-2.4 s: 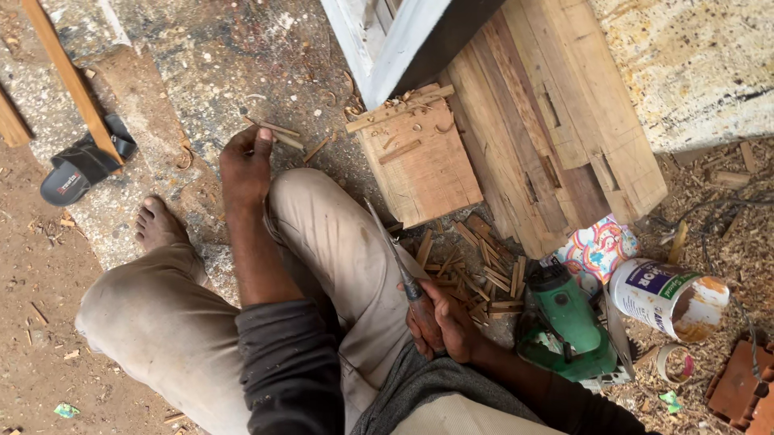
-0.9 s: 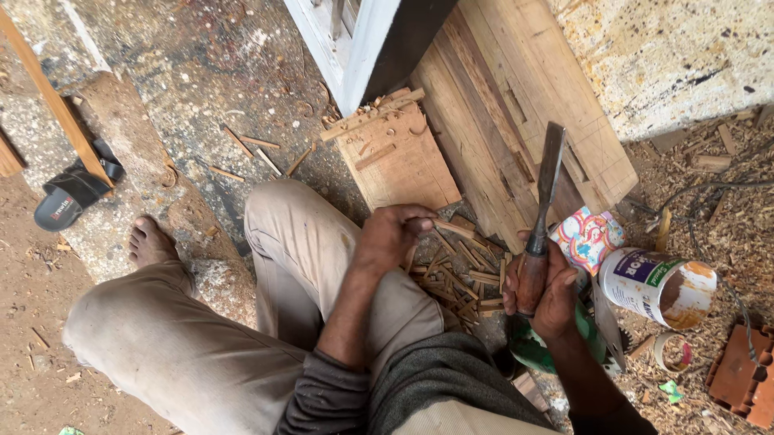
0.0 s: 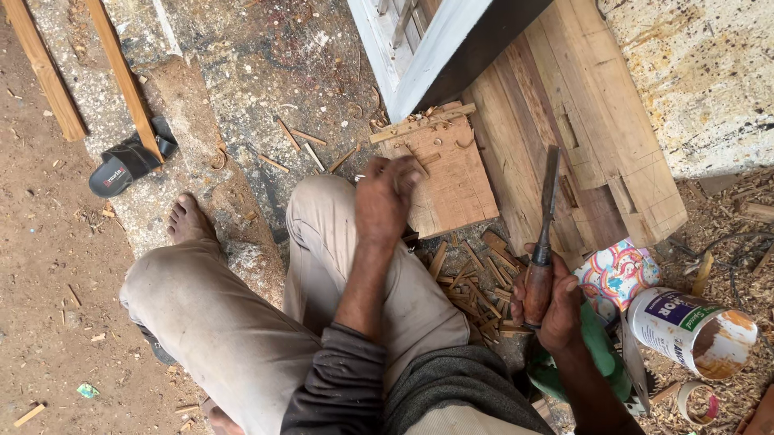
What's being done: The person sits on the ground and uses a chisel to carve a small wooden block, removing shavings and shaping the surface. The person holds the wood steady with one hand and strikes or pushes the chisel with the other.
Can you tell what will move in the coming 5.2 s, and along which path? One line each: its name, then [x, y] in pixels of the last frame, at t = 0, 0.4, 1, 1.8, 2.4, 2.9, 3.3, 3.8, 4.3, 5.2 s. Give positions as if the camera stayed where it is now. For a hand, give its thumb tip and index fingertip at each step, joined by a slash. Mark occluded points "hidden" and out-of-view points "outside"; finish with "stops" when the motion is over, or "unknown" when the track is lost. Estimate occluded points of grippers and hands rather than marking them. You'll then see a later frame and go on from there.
wide chisel with wooden handle: [543, 242] [523, 244] [471, 211] [493, 227] [490, 227] [491, 228] [490, 228] [488, 229] [466, 233] [464, 230]
thin wooden peg: hidden hidden [413, 166] [404, 179] [416, 158] [410, 150] [412, 150] [412, 145] stops
left hand: [420, 175]/[412, 160] [417, 183]/[418, 165] [411, 185]/[416, 164] [382, 164]/[395, 170] [398, 143]/[389, 133] [425, 180]/[420, 160] [411, 182]/[423, 164] [419, 179]/[421, 156] [414, 182]/[419, 160] [409, 181]/[421, 162]
right hand: [577, 282]/[527, 248] [558, 285]/[511, 253] [479, 239]/[487, 219] [499, 258]/[505, 237] [495, 259]/[504, 238] [496, 259]/[504, 240] [496, 259]/[505, 239] [493, 262]/[502, 241] [480, 268]/[487, 241] [480, 265]/[486, 238]

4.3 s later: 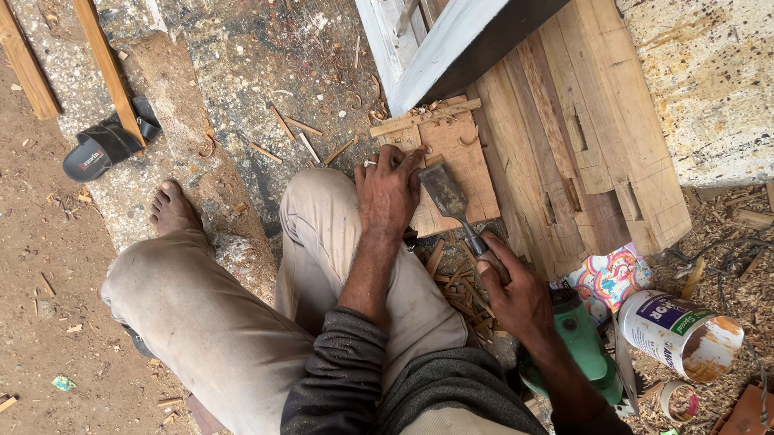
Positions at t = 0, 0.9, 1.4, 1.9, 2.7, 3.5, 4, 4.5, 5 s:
wide chisel with wooden handle: [468, 228] [466, 226] [458, 225] [455, 223] [457, 221] [445, 187] [475, 187] [483, 223] [484, 223]
left hand: [415, 174]/[421, 151] [410, 173]/[423, 154] [407, 172]/[424, 149] [421, 168]/[423, 169] [411, 166]/[413, 140] [418, 165]/[430, 150] [422, 159]/[408, 130] [422, 166]/[411, 165] [427, 169]/[415, 155]
right hand: [482, 265]/[488, 237] [483, 262]/[488, 234] [468, 264]/[477, 233] [458, 261]/[469, 231] [464, 256]/[474, 224] [449, 220]/[461, 189] [485, 209]/[475, 196] [496, 254]/[488, 236] [495, 256]/[495, 236]

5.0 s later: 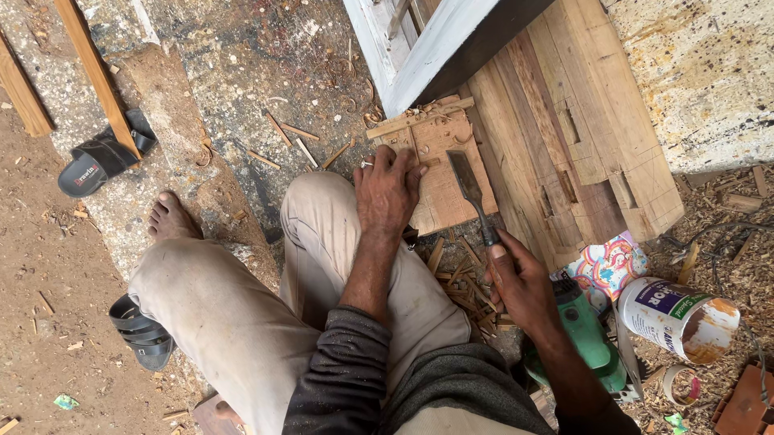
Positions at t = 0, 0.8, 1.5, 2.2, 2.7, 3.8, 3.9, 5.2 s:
wide chisel with wooden handle: [483, 219] [460, 225] [459, 222] [457, 223] [457, 217] [445, 197] [444, 196] [483, 224]
left hand: [425, 168]/[412, 155] [405, 174]/[414, 147] [405, 174]/[416, 147] [405, 171]/[416, 147] [413, 169]/[423, 171] [411, 171]/[420, 165] [412, 168]/[421, 163] [422, 170]/[416, 153]
right hand: [495, 250]/[494, 231] [472, 260]/[476, 229] [470, 259]/[475, 226] [464, 261]/[473, 228] [461, 255]/[469, 220] [448, 234]/[457, 200] [447, 230]/[456, 195] [489, 264]/[499, 233]

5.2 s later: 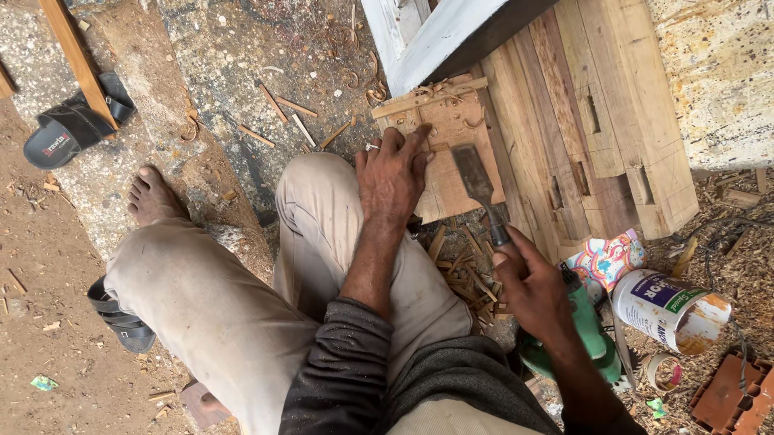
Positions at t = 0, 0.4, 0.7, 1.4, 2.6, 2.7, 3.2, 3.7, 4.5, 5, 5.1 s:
wide chisel with wooden handle: [491, 215] [472, 218] [471, 216] [473, 212] [449, 168] [448, 173] [462, 199] [452, 185] [443, 166] [510, 188] [509, 199]
left hand: [430, 156]/[425, 137] [420, 162]/[423, 133] [419, 161]/[423, 133] [420, 162]/[423, 135] [417, 155]/[422, 156] [417, 154]/[421, 145] [417, 162]/[426, 155] [416, 160]/[429, 145] [417, 155]/[427, 133] [426, 154]/[426, 143] [426, 158]/[425, 147]
right hand: [497, 257]/[507, 225] [482, 258]/[492, 227] [482, 257]/[492, 224] [490, 250]/[491, 218] [458, 216]/[462, 180] [455, 211]/[458, 173] [468, 241]/[474, 201] [452, 217]/[460, 181] [442, 203]/[450, 167] [517, 213]/[508, 195] [518, 227]/[510, 207]

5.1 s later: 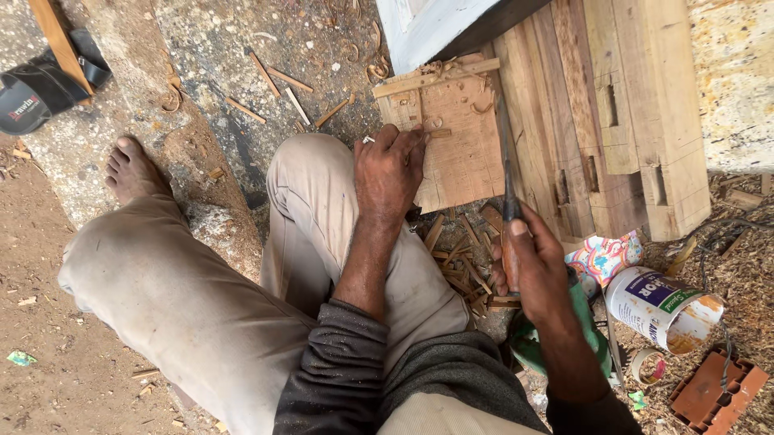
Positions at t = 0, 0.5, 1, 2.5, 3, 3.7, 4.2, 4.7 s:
wide chisel with wooden handle: [509, 193] [507, 206] [472, 209] [463, 175] [487, 203] [466, 203] [453, 187] [442, 164]
left hand: [422, 144]/[421, 132] [428, 144]/[415, 145] [418, 151]/[423, 121] [417, 144]/[410, 112] [430, 144]/[417, 146] [410, 146]/[422, 119] [412, 142]/[426, 124] [412, 141]/[412, 113]
right hand: [517, 225]/[509, 201] [509, 241]/[508, 214] [481, 256]/[496, 217] [479, 195]/[475, 178] [499, 240]/[505, 212] [473, 244]/[483, 208] [452, 226]/[464, 190] [443, 202]/[455, 167]

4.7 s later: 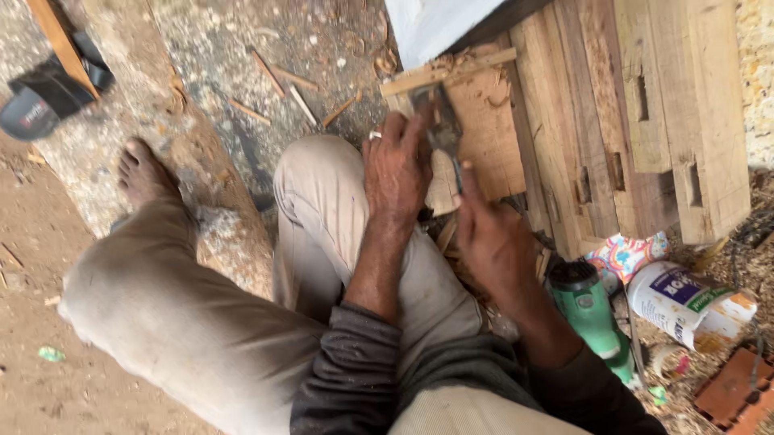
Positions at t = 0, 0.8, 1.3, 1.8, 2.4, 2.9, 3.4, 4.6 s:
wide chisel with wooden handle: [456, 163] [484, 201] [475, 193] [461, 178] [487, 172] [576, 224] [610, 235] [596, 234]
thin wooden peg: [432, 96] [430, 95] [430, 95] [428, 95] [356, 97] [289, 99] stops
left hand: [424, 139]/[423, 109] [423, 142]/[434, 105] [418, 144]/[436, 107] [419, 135]/[441, 115] [434, 124]/[433, 101] [339, 104]/[294, 88] [485, 235]/[513, 201] [469, 155]/[467, 145]
right hand: [458, 205]/[470, 166] [497, 237]/[503, 202] [479, 234]/[488, 196] [465, 223]/[477, 184] [501, 196]/[488, 179] [594, 256]/[566, 233] [623, 277]/[598, 244] [608, 265]/[585, 236]

